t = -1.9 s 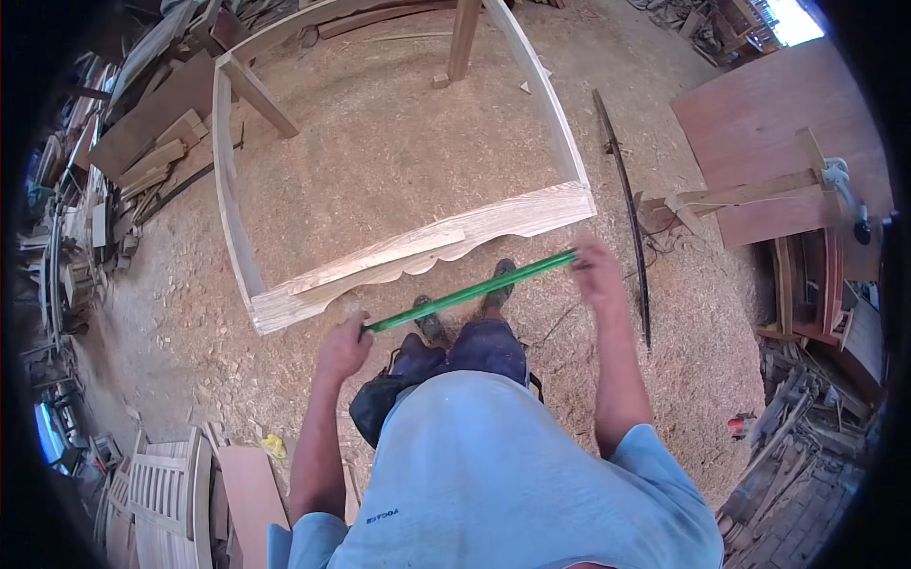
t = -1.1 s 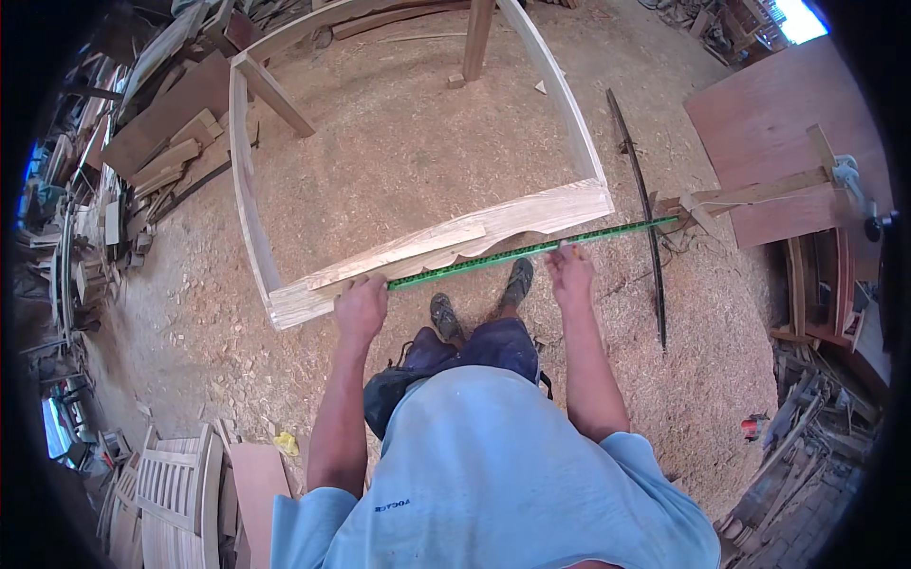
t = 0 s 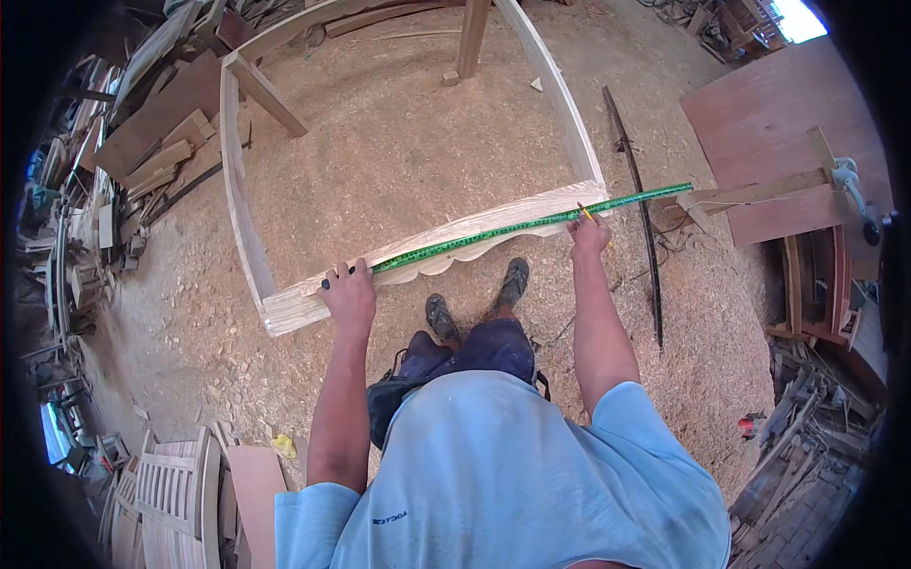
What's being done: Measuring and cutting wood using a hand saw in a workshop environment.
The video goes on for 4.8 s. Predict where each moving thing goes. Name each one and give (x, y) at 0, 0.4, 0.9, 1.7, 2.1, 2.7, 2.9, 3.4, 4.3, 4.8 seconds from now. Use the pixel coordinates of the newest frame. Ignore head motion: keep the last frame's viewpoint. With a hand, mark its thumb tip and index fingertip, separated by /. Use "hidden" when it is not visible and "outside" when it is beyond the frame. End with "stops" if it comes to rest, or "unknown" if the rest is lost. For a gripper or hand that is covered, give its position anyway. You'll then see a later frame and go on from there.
green tape measure: (510, 229) (513, 227) (506, 221) (483, 224) (488, 230) stops
yellow pencil: (587, 213) (602, 209) (584, 214) (512, 213) (527, 217) (522, 218) stops
left hand: (367, 273)/(357, 265) (370, 269)/(357, 269) (369, 269)/(357, 272) (378, 263)/(367, 263) (388, 261)/(376, 260) (381, 266)/(373, 260) stops
right hand: (584, 214)/(586, 210) (598, 210)/(602, 207) (588, 206)/(593, 201) (499, 219)/(499, 213) (515, 225)/(516, 221) (511, 228)/(512, 224) stops

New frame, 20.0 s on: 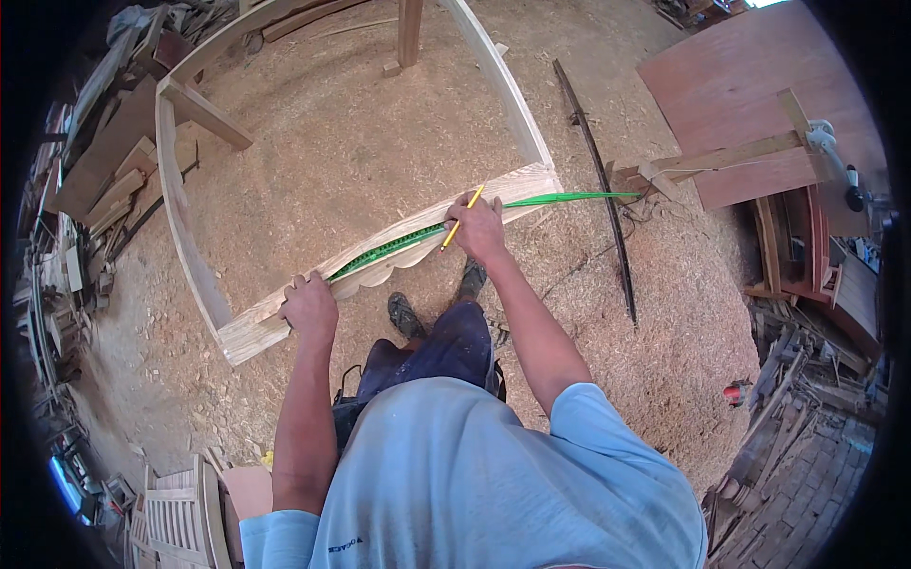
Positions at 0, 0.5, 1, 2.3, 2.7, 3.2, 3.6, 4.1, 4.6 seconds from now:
green tape measure: (430, 232) (432, 232) (399, 231) (368, 238) (381, 234) (385, 233) (376, 237) stops
yellow pencil: (463, 218) (466, 221) (520, 188) (491, 185) (539, 181) (538, 186) (529, 185) stops
left hand: (320, 287)/(312, 283) (322, 287)/(312, 282) (276, 294)/(269, 285) (250, 311)/(251, 307) stops
right hand: (449, 227)/(450, 221) (454, 227)/(455, 222) (506, 193)/(501, 185) (485, 194)/(482, 191) (527, 184)/(520, 171) (526, 187)/(523, 171) (522, 189)/(518, 173) (521, 188)/(515, 174) (514, 191)/(512, 178)

